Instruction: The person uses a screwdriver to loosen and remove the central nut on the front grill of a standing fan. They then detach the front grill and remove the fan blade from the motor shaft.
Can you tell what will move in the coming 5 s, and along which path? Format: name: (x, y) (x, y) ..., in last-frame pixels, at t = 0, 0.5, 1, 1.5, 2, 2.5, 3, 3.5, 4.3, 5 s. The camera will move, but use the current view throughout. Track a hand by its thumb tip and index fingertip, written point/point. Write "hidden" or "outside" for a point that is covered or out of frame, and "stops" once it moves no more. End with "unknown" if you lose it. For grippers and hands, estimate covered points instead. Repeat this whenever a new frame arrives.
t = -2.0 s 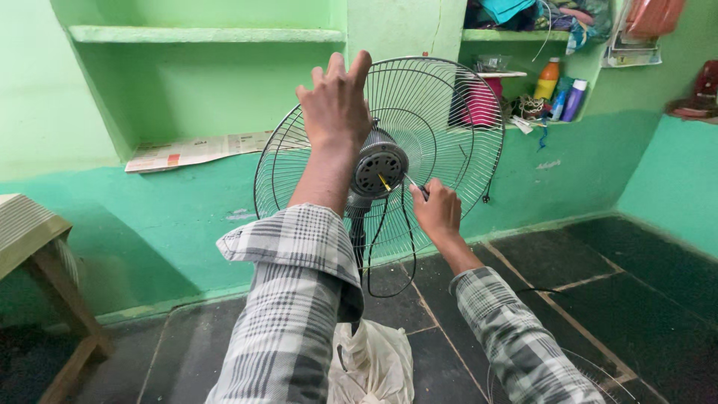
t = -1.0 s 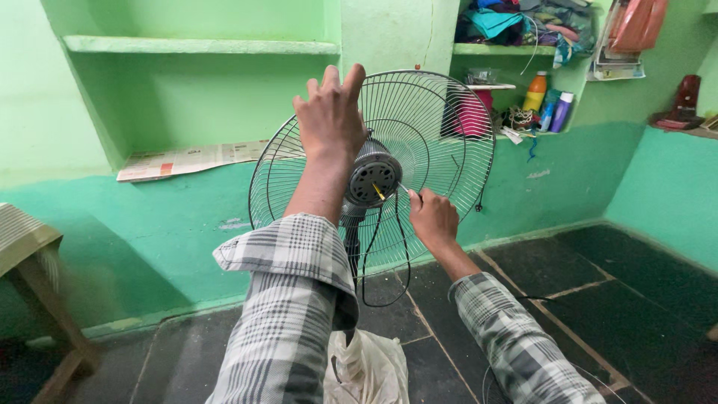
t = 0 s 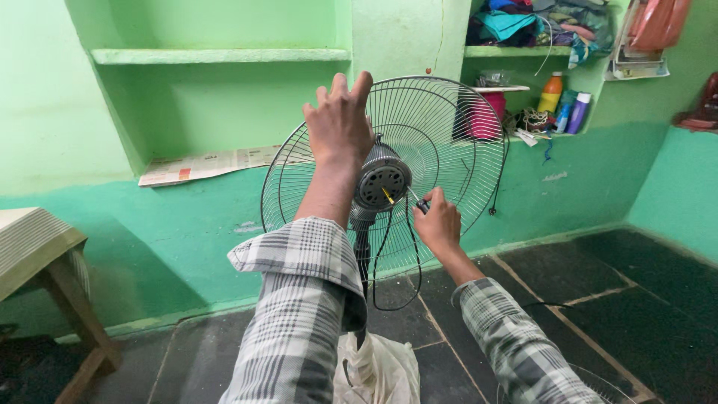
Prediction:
left hand: (358, 117)/(360, 85) (359, 121)/(359, 88) (359, 120)/(359, 86) (364, 124)/(358, 87) (368, 134)/(360, 86) (375, 145)/(361, 88) (372, 137)/(362, 86) (374, 135)/(364, 85) (377, 135)/(364, 86) (380, 100)/(371, 79)

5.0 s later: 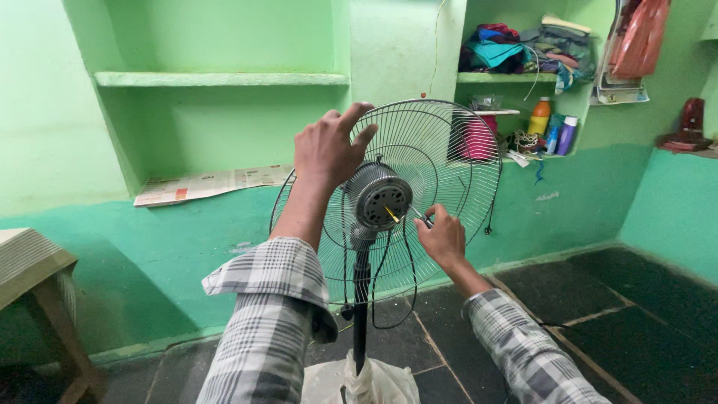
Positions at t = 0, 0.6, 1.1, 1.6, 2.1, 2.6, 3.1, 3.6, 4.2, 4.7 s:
black-handled screwdriver: (424, 219) (421, 217) (420, 218) (401, 251) (390, 249) (391, 250) (392, 250) (389, 246) (394, 244) (395, 246)
left hand: (375, 127)/(366, 108) (379, 120)/(351, 124) (377, 119)/(350, 126) (374, 114)/(345, 128) (375, 117)/(347, 128) (377, 115)/(348, 125) (376, 117)/(348, 127) (376, 118)/(347, 126) (375, 125)/(353, 118) (373, 129)/(351, 118)
right hand: (416, 218)/(427, 214) (419, 224)/(423, 219) (415, 220)/(420, 215) (397, 252)/(400, 239) (388, 255)/(390, 240) (388, 255)/(391, 241) (389, 255)/(391, 242) (387, 253)/(393, 242) (388, 246)/(402, 242) (389, 246)/(402, 243)

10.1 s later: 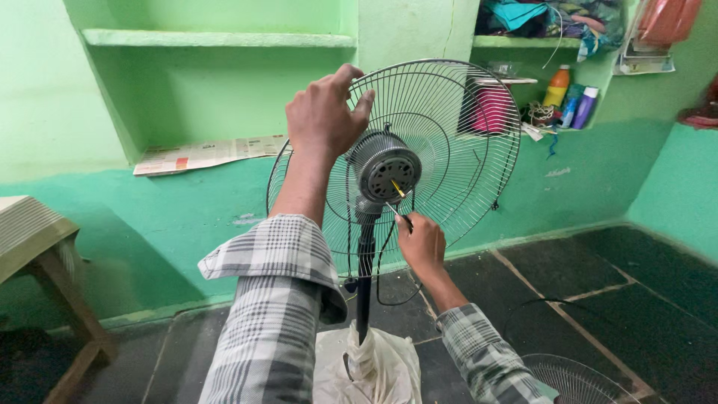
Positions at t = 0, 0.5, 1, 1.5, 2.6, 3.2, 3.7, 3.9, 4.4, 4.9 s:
right hand: (397, 219)/(406, 229) (397, 218)/(409, 229) (397, 218)/(406, 227) (394, 217)/(403, 231) (387, 217)/(395, 217) (394, 219)/(406, 225) (390, 221)/(397, 226) (389, 223)/(402, 221) (388, 218)/(395, 226) (385, 217)/(385, 223)

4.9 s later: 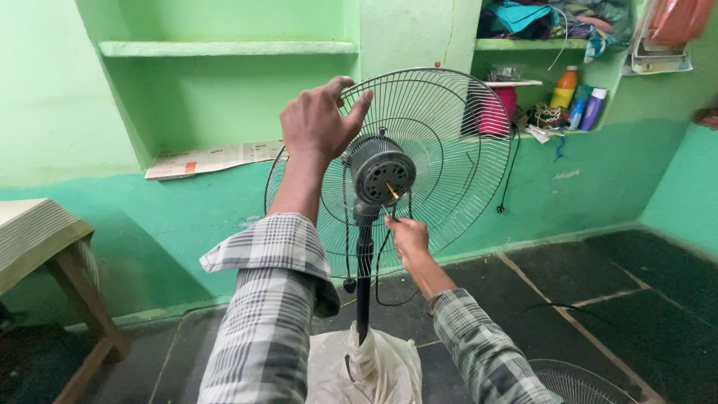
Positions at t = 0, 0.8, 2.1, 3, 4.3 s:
black-handled screwdriver: (392, 221) (446, 263) (396, 187) (442, 252) (476, 297)
left hand: (371, 94)/(350, 84) (332, 168)/(299, 118) (294, 146)/(296, 141) (291, 137)/(290, 132) (439, 353)/(440, 362)
right hand: (386, 219)/(386, 224) (444, 265)/(435, 266) (395, 195)/(396, 183) (435, 251)/(430, 251) (469, 297)/(472, 293)

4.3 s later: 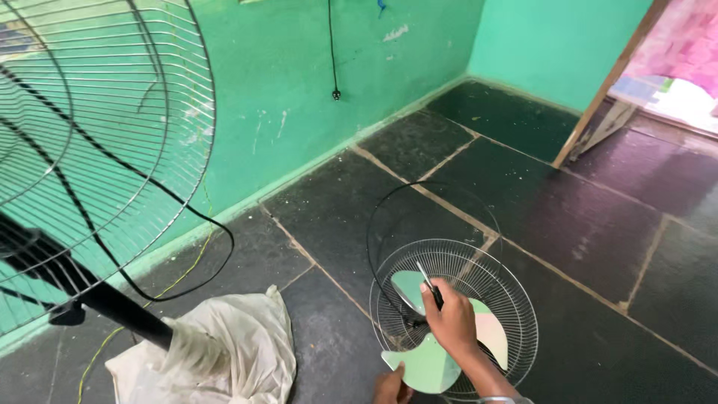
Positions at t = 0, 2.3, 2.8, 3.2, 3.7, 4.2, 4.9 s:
black-handled screwdriver: (432, 290) (496, 296) (510, 297) (514, 294) (521, 290) (515, 292) (507, 291)
metal fan blade: (440, 337) (499, 271) (501, 284) (502, 285) (507, 285) (502, 285) (495, 285)
left hand: (412, 355)/(414, 364) (422, 358)/(422, 362) (372, 299)/(378, 304) (371, 211)/(355, 213) (360, 204)/(353, 208) (356, 200)/(360, 209) (358, 200)/(364, 208)
right hand: (425, 290)/(429, 287) (481, 295)/(482, 272) (489, 293)/(491, 282) (491, 286)/(492, 284) (498, 284)/(502, 278) (492, 287)/(495, 279) (485, 287)/(487, 279)

